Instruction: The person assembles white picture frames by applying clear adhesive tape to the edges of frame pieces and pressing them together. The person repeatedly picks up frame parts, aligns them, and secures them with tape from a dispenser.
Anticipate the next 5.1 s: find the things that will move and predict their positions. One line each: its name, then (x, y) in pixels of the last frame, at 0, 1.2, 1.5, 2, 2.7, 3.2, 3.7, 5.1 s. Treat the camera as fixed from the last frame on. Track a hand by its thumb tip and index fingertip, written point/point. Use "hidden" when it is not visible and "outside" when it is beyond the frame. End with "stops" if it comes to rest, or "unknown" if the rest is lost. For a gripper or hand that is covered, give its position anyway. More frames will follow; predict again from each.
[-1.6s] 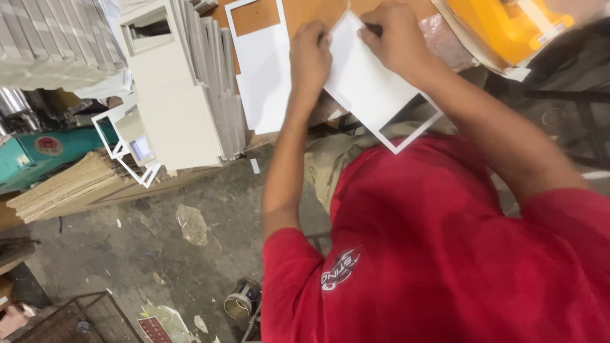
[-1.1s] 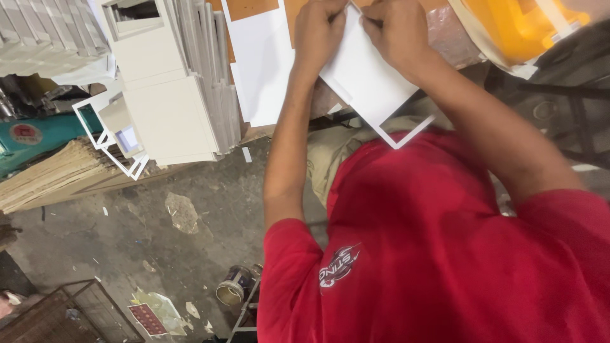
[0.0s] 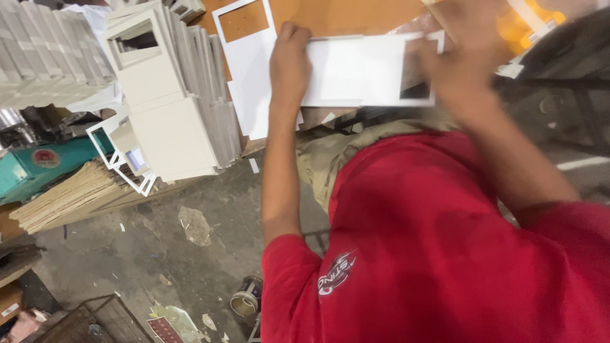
right hand: (432, 34)/(441, 20) (558, 47)/(555, 53) (586, 49)/(599, 35) (539, 37)/(549, 28) (553, 46)/(563, 35) (553, 62)/(573, 40) (542, 64)/(570, 44) (578, 56)/(573, 63)

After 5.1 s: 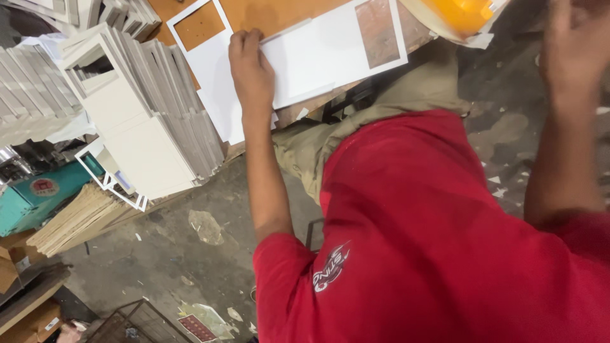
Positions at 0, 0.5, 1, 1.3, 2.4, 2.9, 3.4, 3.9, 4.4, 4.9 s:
white cardboard frame piece with window: (332, 51) (321, 50) (300, 91) (307, 92) (282, 142) (270, 143) (265, 146) (264, 145) (265, 149) (273, 144)
small piece of tape: hidden hidden (353, 15) (342, 36) (338, 43) (317, 51) (306, 60) (312, 59) (317, 67) (325, 66)
left hand: (260, 51)/(260, 33) (276, 43)/(275, 38) (267, 72)/(267, 61) (275, 71)/(266, 59) (282, 151)/(275, 160) (282, 164)/(279, 164) (296, 173)/(289, 168) (298, 173)/(291, 164) (299, 179)/(291, 160) (306, 170)/(297, 152)
right hand: (555, 9)/(552, 16) (390, 103)/(437, 61) (318, 77)/(357, 17) (318, 74)/(340, 35) (353, 100)/(339, 44) (333, 124)/(318, 54) (335, 139)/(305, 60) (339, 139)/(311, 61) (337, 137)/(321, 68) (330, 129)/(332, 64)

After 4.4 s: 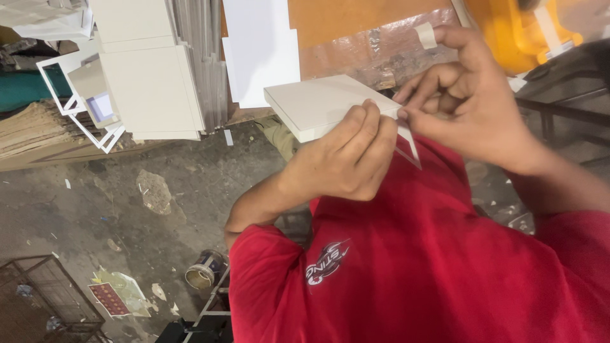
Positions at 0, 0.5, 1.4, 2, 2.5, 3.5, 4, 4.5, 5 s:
white cardboard frame piece with window: (338, 103) (339, 104) (372, 38) (370, 58) (363, 65) (368, 59) (400, 91) (368, 112) (367, 126)
small piece of tape: (426, 36) (420, 43) hidden hidden hidden hidden (442, 42) (456, 30) (440, 75)
left hand: (372, 142)/(375, 119) (376, 137)/(378, 114) (328, 27)/(322, 22) (336, 37)/(333, 33) (337, 33)/(335, 31) (343, 42)/(329, 4) (342, 68)/(338, 51) (333, 93)/(327, 87) (336, 111)/(331, 112)
right hand: (411, 114)/(431, 38) (396, 108)/(426, 43) (413, 70)/outside (387, 55)/(398, 2) (385, 51)/(378, 31) (384, 35)/outside (395, 57)/(439, 26) (456, 59)/(450, 37) (452, 79)/(476, 0)

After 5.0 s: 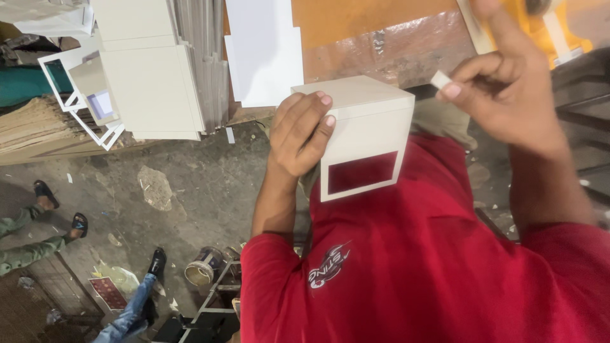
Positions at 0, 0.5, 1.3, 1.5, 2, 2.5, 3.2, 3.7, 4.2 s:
white cardboard frame piece with window: (364, 131) (362, 136) (365, 138) (365, 137) (367, 137) (362, 98) (361, 65) (366, 65) (367, 65)
small piece of tape: (440, 81) (422, 109) (421, 114) (422, 114) (424, 113) hidden hidden hidden hidden
left hand: (334, 116)/(328, 117) (333, 124)/(328, 129) (334, 130)/(330, 135) (337, 135)/(329, 142) (346, 144)/(335, 154) (319, 96)/(307, 81) (295, 70)/(301, 49) (359, 35)/(364, 37) (364, 31)/(367, 40)
right hand: (452, 86)/(479, 7) (430, 110)/(445, 54) (423, 116)/(436, 62) (424, 117)/(436, 64) (421, 117)/(436, 61) (445, 64)/(453, 40) (391, 47)/(386, 37) stops

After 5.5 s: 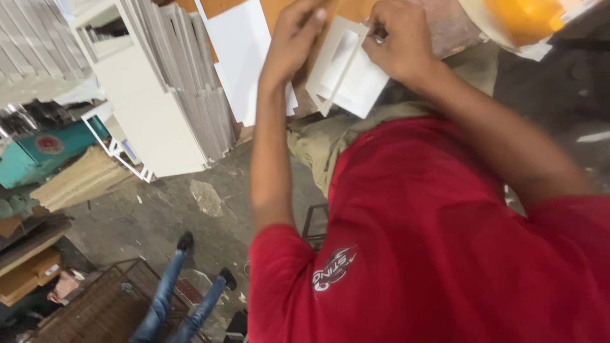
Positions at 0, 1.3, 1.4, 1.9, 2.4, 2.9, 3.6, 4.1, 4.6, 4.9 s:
white cardboard frame piece with window: (348, 69) (342, 55) stops
left hand: (322, 19)/(329, 12) (353, 83)/(339, 57) (352, 82)/(339, 58) (351, 79)/(340, 56) (349, 80)/(339, 57) (351, 89)/(339, 69) (358, 91)/(352, 82) stops
right hand: (366, 35)/(372, 31) outside outside outside (589, 15)/outside outside outside (570, 7)/outside (589, 27)/(600, 16) (577, 38)/(586, 28)

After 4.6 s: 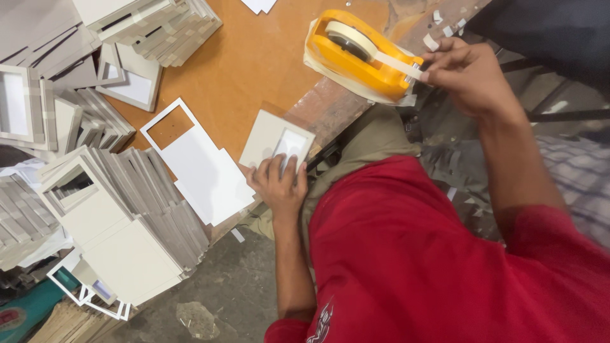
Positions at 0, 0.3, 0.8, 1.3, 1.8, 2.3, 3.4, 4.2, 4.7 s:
white cardboard frame piece with window: (277, 144) (277, 144) (277, 144) (277, 144) (277, 144) (277, 144) (260, 131) (270, 124) (269, 126)
small piece of tape: (431, 42) (429, 57) (431, 63) (466, 48) (342, 111) (295, 133) (308, 135) (305, 129) (302, 130)
small piece of tape: hidden hidden (417, 78) (451, 65) (338, 158) (297, 168) hidden (269, 192) (269, 192)
left hand: (303, 162)/(294, 158) (303, 163)/(293, 158) (303, 164)/(292, 159) (302, 165)/(293, 160) (305, 163)/(294, 152) (286, 173)/(285, 171) (274, 168)/(263, 160) (297, 145)/(290, 140) (298, 143)/(290, 138)
right hand: (425, 80)/(427, 73) (423, 87)/(425, 81) (424, 87)/(426, 80) (458, 68)/(462, 63) (348, 157)/(347, 151) (310, 165)/(305, 154) (314, 137)/(318, 111) (309, 128)/(316, 95) (306, 129)/(315, 95)

